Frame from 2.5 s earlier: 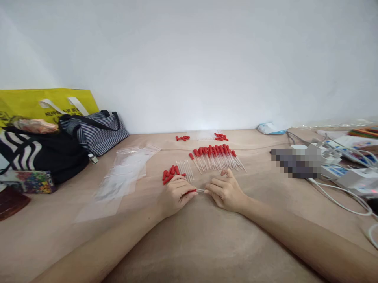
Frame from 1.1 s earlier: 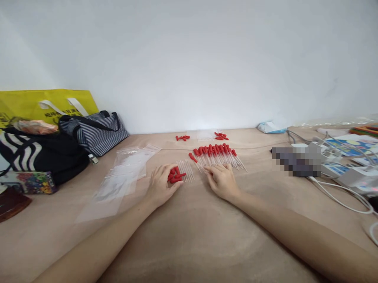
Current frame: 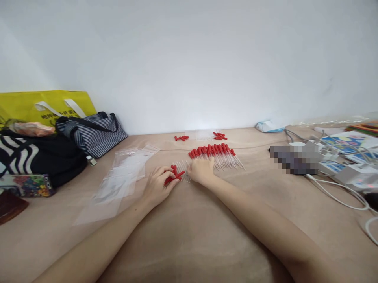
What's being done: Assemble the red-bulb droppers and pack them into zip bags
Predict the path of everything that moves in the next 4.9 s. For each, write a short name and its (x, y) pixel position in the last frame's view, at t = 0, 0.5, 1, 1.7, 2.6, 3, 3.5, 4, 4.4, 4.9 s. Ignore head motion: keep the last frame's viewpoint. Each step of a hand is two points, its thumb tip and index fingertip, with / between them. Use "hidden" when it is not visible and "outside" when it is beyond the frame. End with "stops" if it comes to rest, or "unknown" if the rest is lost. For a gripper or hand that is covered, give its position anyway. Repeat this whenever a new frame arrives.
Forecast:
red rubber bulb: (180, 174) (183, 181) (189, 178) (188, 183) (190, 188) (191, 188) (191, 165) (186, 155) stops
clear dropper tube: hidden (206, 173) (198, 176) (195, 183) (197, 187) (199, 187) (202, 172) (190, 161) stops
left hand: (177, 179)/(175, 180) (184, 182)/(183, 182) (188, 180)/(193, 178) (192, 184)/(192, 184) (195, 189)/(195, 190) (195, 189)/(194, 190) (183, 180)/(182, 169) (178, 178)/(176, 173) (178, 172)/(178, 172) (175, 170)/(179, 165)
right hand: (191, 168)/(193, 170) (205, 172)/(204, 174) (209, 181)/(200, 178) (206, 185)/(202, 185) (204, 186)/(202, 189) (201, 187)/(201, 189) (206, 178)/(200, 173) (190, 163)/(190, 165) (187, 166)/(189, 169) (188, 170)/(189, 170)

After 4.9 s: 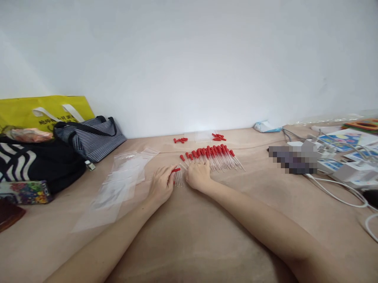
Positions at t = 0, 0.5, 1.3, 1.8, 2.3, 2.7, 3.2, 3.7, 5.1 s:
red rubber bulb: (176, 170) (184, 181) (190, 180) (189, 184) (190, 186) (191, 189) (189, 189) (190, 190) (186, 157)
clear dropper tube: hidden (205, 177) (202, 179) (199, 185) (200, 186) (201, 186) (200, 187) (199, 188) (191, 164)
red rubber bulb: hidden (146, 186) (140, 192) stops
left hand: (174, 173)/(178, 168) (187, 183)/(187, 182) (191, 183)/(193, 182) (192, 185)/(193, 186) (193, 187)/(193, 189) (197, 190)/(197, 192) (196, 190)/(195, 192) (197, 191)/(197, 192) (140, 193)/(142, 191)
right hand: (187, 172)/(189, 172) (218, 180)/(208, 176) (214, 182)/(203, 177) (210, 186)/(203, 184) (210, 185)/(202, 185) (207, 186)/(202, 185) (209, 186)/(205, 188) (206, 187)/(201, 190) (192, 164)/(192, 167)

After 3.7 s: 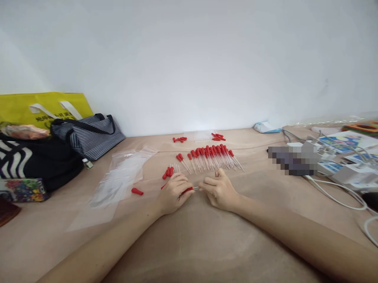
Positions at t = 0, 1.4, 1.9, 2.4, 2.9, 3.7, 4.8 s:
red rubber bulb: (188, 189) (185, 157) hidden hidden hidden hidden hidden
clear dropper tube: (197, 188) (189, 163) hidden hidden hidden hidden hidden
red rubber bulb: (138, 192) (140, 193) (163, 165) (169, 161) (171, 155) (190, 177) (190, 187)
clear dropper tube: hidden hidden hidden hidden (199, 165) (200, 177) (199, 184)
left hand: (195, 191)/(195, 192) (138, 192)/(139, 190) (163, 168)/(163, 170) (172, 162)/(171, 164) (173, 159)/(173, 158) (192, 179)/(194, 178) (196, 186)/(195, 187)
right hand: (205, 187)/(200, 190) (191, 164)/(191, 167) (181, 169)/(186, 171) (182, 172)/(186, 173) (201, 168)/(202, 171) (209, 181)/(203, 178) (209, 183)/(205, 185)

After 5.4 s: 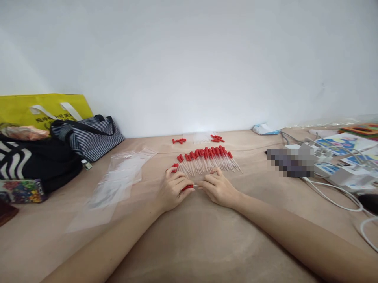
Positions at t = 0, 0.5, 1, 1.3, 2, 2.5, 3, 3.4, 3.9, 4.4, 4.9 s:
red rubber bulb: (188, 187) (193, 158) (188, 157) hidden hidden hidden hidden hidden hidden hidden hidden
clear dropper tube: (197, 186) (200, 166) hidden hidden hidden hidden hidden hidden hidden hidden hidden
red rubber bulb: hidden hidden hidden (171, 169) (166, 164) (188, 185) (189, 187) (188, 181) (190, 185) (192, 189) (194, 191)
clear dropper tube: hidden hidden hidden hidden (198, 173) (201, 184) (198, 186) (198, 181) (198, 186) (199, 189) (199, 191)
left hand: (194, 187)/(193, 187) (176, 172)/(175, 164) (180, 177)/(174, 165) (170, 169)/(172, 166) (167, 167)/(167, 164) (185, 189)/(187, 188) (192, 188)/(193, 188) (189, 183)/(191, 183) (191, 185)/(193, 187) (193, 189)/(194, 190) (196, 192)/(197, 194)
right hand: (202, 186)/(200, 187) (205, 173)/(201, 171) (187, 165)/(188, 167) (186, 172)/(190, 174) (200, 175)/(202, 177) (207, 188)/(211, 184) (201, 185)/(205, 184) (204, 180)/(206, 182) (201, 185)/(205, 187) (201, 188)/(205, 190) (200, 191)/(205, 194)

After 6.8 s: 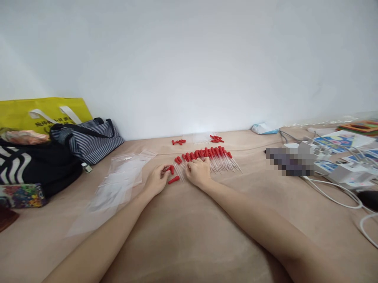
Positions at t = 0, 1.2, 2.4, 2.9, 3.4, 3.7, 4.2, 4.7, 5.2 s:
red rubber bulb: (169, 168) (163, 167) (186, 183) (190, 189) (189, 193) (190, 192) (187, 161) (184, 157) hidden
clear dropper tube: hidden (200, 169) (200, 183) (201, 188) (201, 190) (200, 191) (194, 168) (187, 164) hidden
left hand: (170, 171)/(172, 167) (166, 168)/(168, 165) (190, 183)/(192, 185) (193, 189)/(193, 193) (195, 193)/(195, 195) (195, 193)/(195, 194) (166, 167)/(168, 166) (174, 171)/(172, 170) (169, 169)/(170, 166)
right hand: (188, 167)/(189, 170) (201, 170)/(200, 172) (209, 188)/(203, 186) (216, 186)/(206, 188) (210, 189)/(205, 192) (208, 190)/(204, 192) (198, 172)/(194, 171) (184, 166)/(185, 165) (182, 174)/(182, 176)

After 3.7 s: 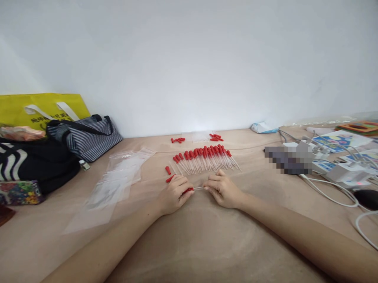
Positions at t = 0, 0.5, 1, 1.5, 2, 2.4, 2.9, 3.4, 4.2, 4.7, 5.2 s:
red rubber bulb: (188, 190) (186, 159) (182, 155) hidden hidden hidden hidden hidden hidden hidden hidden
clear dropper tube: (198, 189) (193, 167) (186, 162) hidden hidden hidden hidden hidden hidden hidden hidden
red rubber bulb: (168, 171) (168, 171) (167, 167) (165, 165) (178, 169) (189, 186) (189, 178) (190, 182) (188, 186) (189, 191) (189, 187)
clear dropper tube: hidden hidden hidden hidden (202, 174) (201, 179) (201, 180) (200, 181) (199, 186) (201, 190) (198, 188)
left hand: (193, 191)/(194, 192) (165, 165)/(166, 164) (173, 169)/(170, 168) (168, 167)/(168, 164) (182, 173)/(180, 171) (187, 189)/(191, 187) (188, 181)/(193, 180) (191, 184)/(194, 183) (193, 186)/(194, 189) (196, 193)/(195, 194) (194, 189)/(195, 189)
right hand: (206, 188)/(203, 190) (197, 171)/(193, 169) (183, 164)/(184, 163) (181, 172)/(181, 174) (211, 179)/(206, 176) (213, 180)/(206, 180) (211, 182)/(208, 182) (210, 183)/(207, 183) (209, 186)/(206, 190) (210, 188)/(205, 191) (204, 188)/(200, 190)

